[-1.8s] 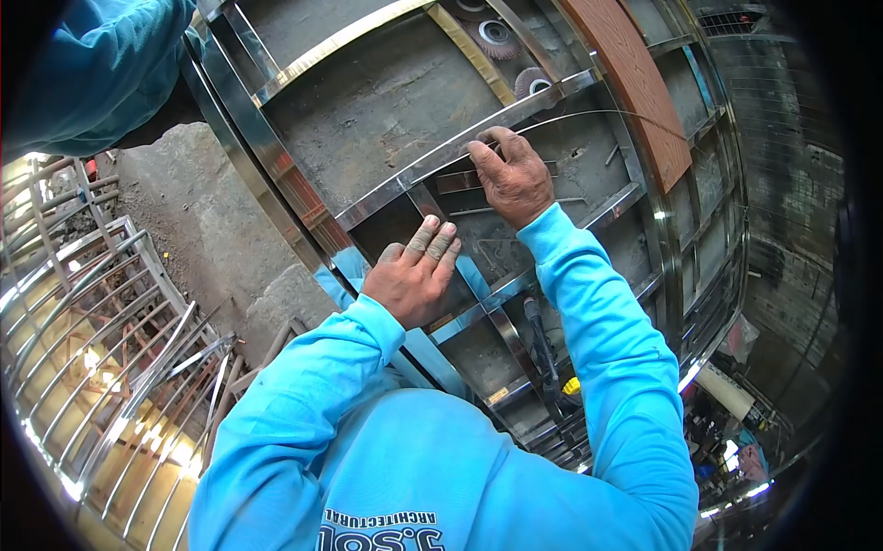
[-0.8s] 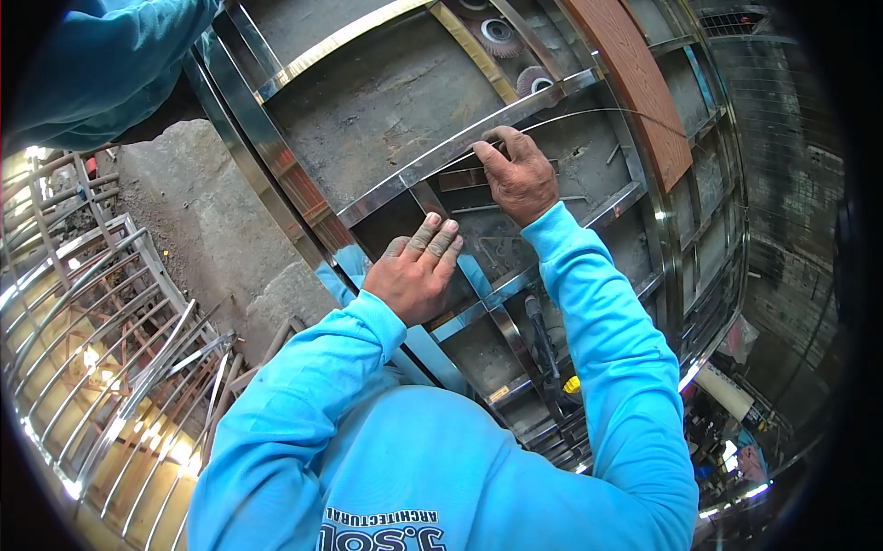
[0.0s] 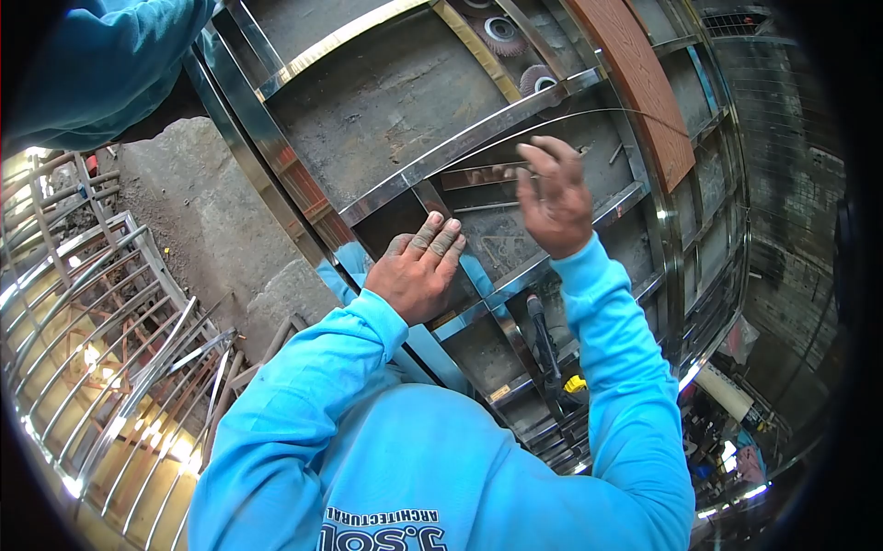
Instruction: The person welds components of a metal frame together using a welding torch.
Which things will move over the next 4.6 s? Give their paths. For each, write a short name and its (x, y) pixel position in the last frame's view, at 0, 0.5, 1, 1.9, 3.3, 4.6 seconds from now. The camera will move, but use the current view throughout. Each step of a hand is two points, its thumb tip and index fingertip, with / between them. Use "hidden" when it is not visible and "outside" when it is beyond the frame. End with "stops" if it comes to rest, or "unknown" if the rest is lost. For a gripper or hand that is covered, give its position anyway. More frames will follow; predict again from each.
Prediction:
black TIG welding torch: (544, 343) (544, 343) (571, 321) (472, 236) hidden (591, 220)
right hand: (525, 174)/(525, 148) (563, 362)/(565, 330) (564, 348)/(585, 315) (461, 272)/(492, 230) unknown

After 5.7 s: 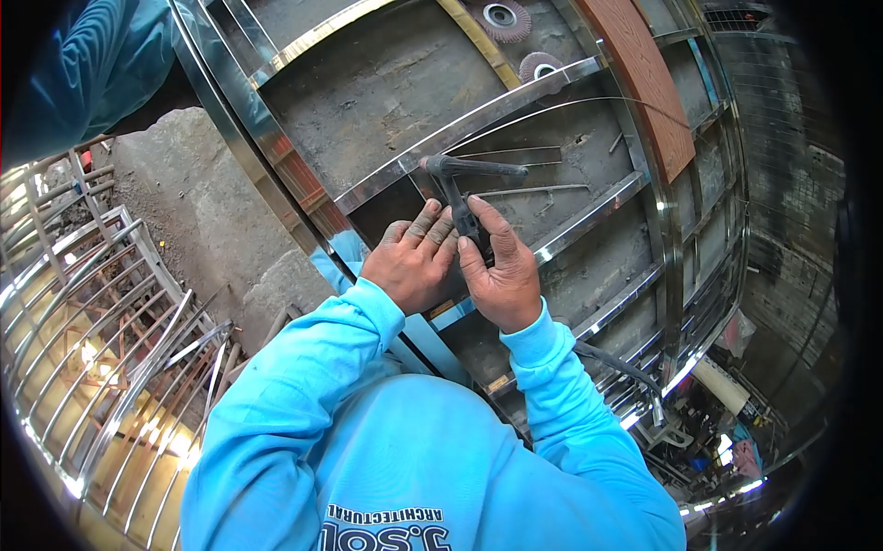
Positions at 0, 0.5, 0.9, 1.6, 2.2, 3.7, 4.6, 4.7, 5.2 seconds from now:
black TIG welding torch: (461, 209) (461, 210) (462, 209) (477, 208) (586, 320) (565, 452) (586, 478) (584, 489) (580, 487)
left hand: (443, 262)/(454, 227) (442, 262)/(452, 229) (441, 262)/(453, 227) (443, 259)/(455, 225) (442, 259)/(455, 225) (438, 77)/(433, 70) (428, 27)/(432, 24) (475, 76)/(482, 77) (449, 40)/(468, 28)
right hand: (463, 245)/(473, 198) (463, 245)/(476, 198) (464, 245)/(476, 198) (477, 241)/(498, 195) (567, 351)/(606, 318) (546, 462)/(576, 460) (571, 489)/(588, 482) (574, 496)/(586, 489) (573, 494)/(582, 487)

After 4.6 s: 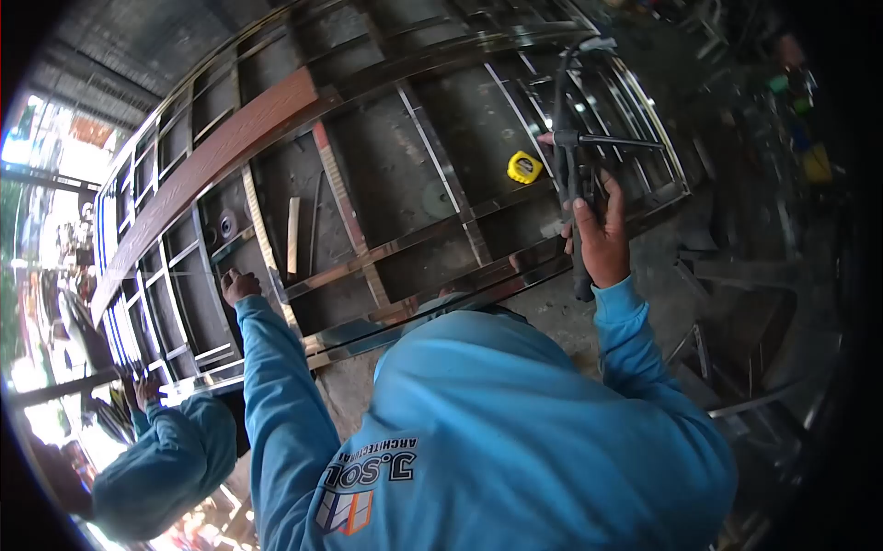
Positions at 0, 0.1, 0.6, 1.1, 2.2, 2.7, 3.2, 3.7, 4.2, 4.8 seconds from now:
black TIG welding torch: (574, 176) (611, 174) (620, 175) (568, 168) (403, 171) (285, 215) (295, 225) (287, 227) (260, 297) (330, 219)
short stainless steel bar: (292, 236) (292, 236) (292, 236) (292, 236) (243, 309) (253, 313) (253, 312) (255, 311) (252, 312) (272, 310)
left hand: (232, 268)/(232, 265) (258, 246)/(260, 240) (237, 259)/(233, 246) (355, 200)/(355, 200) (243, 296)/(248, 297) (251, 307)/(261, 309) (251, 305)/(262, 307) (253, 305)/(265, 307) (250, 306)/(262, 308) (261, 311)/(268, 311)
right hand: (577, 202)/(593, 170) (609, 193)/(623, 167) (618, 190)/(631, 170) (568, 176)/(579, 150) (401, 206)/(416, 156) (293, 235)/(282, 187) (301, 242)/(292, 197) (294, 242)/(282, 199) (268, 309)/(255, 269) (336, 242)/(343, 198)

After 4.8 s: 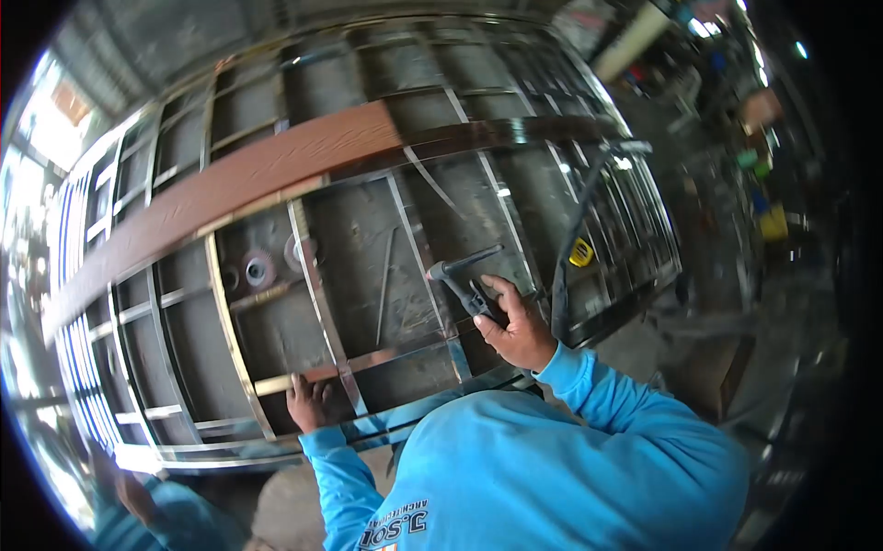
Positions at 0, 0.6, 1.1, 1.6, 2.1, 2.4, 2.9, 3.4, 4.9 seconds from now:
black TIG welding torch: (470, 296) (565, 293) (556, 283) (569, 287) (622, 271) (635, 259) (627, 249) (638, 256) (435, 401)
short stainless steel bar: (310, 376) (340, 230) (353, 221) (353, 222) (470, 176) (430, 195) (444, 192) (520, 176) (298, 370)
left hand: (297, 377)/(301, 376) (341, 227)/(341, 223) (353, 214)/(356, 217) (354, 215)/(357, 214) (467, 170)/(472, 173) (437, 190)/(433, 191) (457, 184)/(449, 187) (527, 169)/(524, 176) (296, 375)/(303, 370)
right hand: (479, 322)/(488, 276) (570, 315)/(581, 276) (561, 305)/(569, 272) (574, 306)/(584, 272) (627, 289)/(629, 262) (643, 274)/(641, 252) (636, 264)/(633, 242) (645, 267)/(644, 249) (461, 428)/(427, 358)

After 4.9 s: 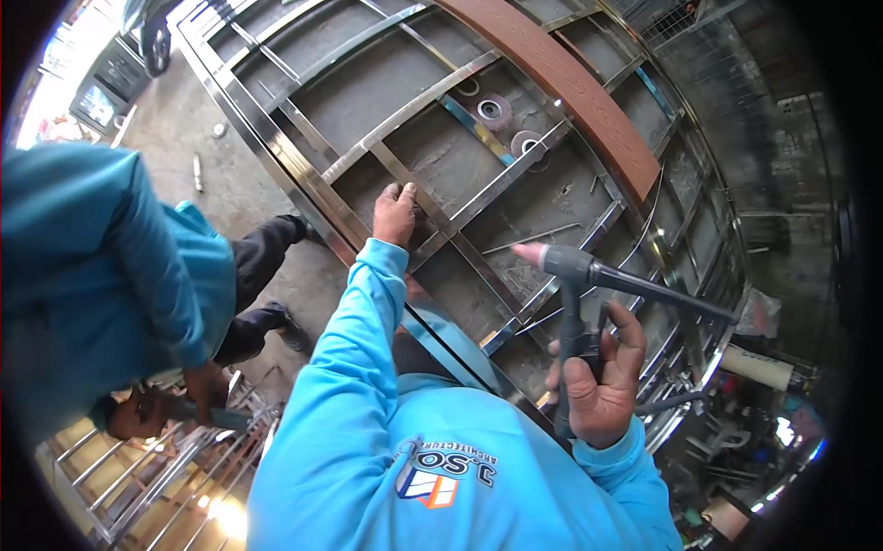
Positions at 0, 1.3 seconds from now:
black TIG welding torch: (577, 328) (494, 223)
right hand: (565, 367)/(615, 298) (494, 245)/(506, 206)

